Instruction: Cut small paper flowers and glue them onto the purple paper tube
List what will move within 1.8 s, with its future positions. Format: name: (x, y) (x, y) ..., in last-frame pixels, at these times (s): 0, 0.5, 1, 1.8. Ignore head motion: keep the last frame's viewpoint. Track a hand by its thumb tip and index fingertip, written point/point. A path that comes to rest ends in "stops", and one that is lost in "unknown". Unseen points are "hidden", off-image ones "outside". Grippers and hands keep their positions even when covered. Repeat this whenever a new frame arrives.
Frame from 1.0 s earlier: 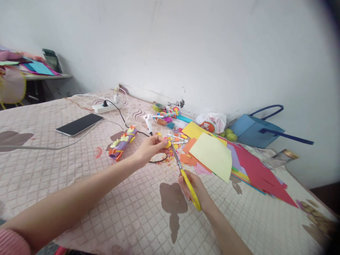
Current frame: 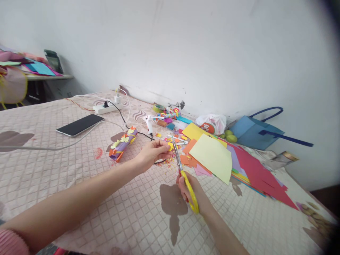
yellow and red handled scissors: (183, 174) (182, 174) (187, 171) (196, 166)
small yellow paper flower: (171, 147) (170, 147) (170, 147) (180, 173)
left hand: (171, 148)/(168, 148) (172, 148)/(168, 148) (172, 148)/(168, 148) (183, 175)/(178, 174)

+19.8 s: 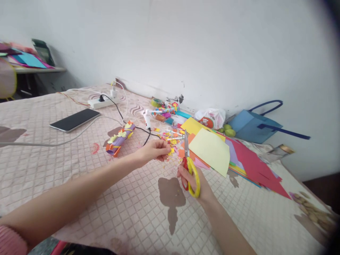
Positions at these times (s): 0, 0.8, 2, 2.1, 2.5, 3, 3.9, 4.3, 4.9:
yellow and red handled scissors: (188, 162) (192, 160) (200, 159) (197, 161) (200, 163) stops
small yellow paper flower: (171, 152) (178, 172) (171, 169) (166, 171) (145, 165) (129, 166) (111, 133) (109, 131) (109, 135)
white hot glue gun: (147, 118) (147, 118) (147, 118) (147, 118) (147, 118) (147, 118) (145, 113) (152, 109) (133, 135)
left hand: (174, 151)/(169, 152) (181, 177)/(178, 168) (175, 168)/(170, 168) (170, 169)/(165, 171) (148, 160)/(143, 164) (130, 160)/(128, 165) (111, 132)/(110, 133) (106, 133)/(108, 137) (104, 138)/(107, 142)
right hand: (180, 166)/(181, 174) (179, 166)/(182, 167) (200, 163)/(205, 161) (200, 164)/(204, 163) (163, 147)/(164, 144) (151, 148)/(151, 143) (143, 118)/(146, 122) (150, 118)/(155, 126) (136, 143)/(134, 142)

